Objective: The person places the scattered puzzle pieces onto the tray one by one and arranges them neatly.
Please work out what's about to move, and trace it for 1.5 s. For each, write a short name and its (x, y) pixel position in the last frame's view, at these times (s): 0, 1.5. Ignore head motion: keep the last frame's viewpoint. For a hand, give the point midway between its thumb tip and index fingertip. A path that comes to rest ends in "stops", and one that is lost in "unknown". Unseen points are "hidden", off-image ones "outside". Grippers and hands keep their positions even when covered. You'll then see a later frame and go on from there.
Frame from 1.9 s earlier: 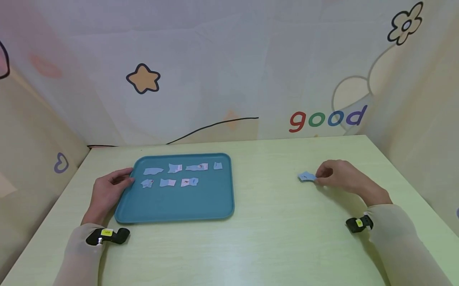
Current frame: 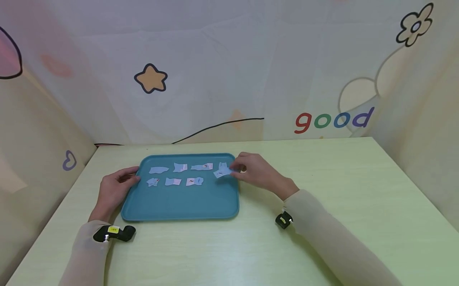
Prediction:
light blue paper puzzle piece: (223, 172) (214, 180)
right hand: (233, 171) (225, 176)

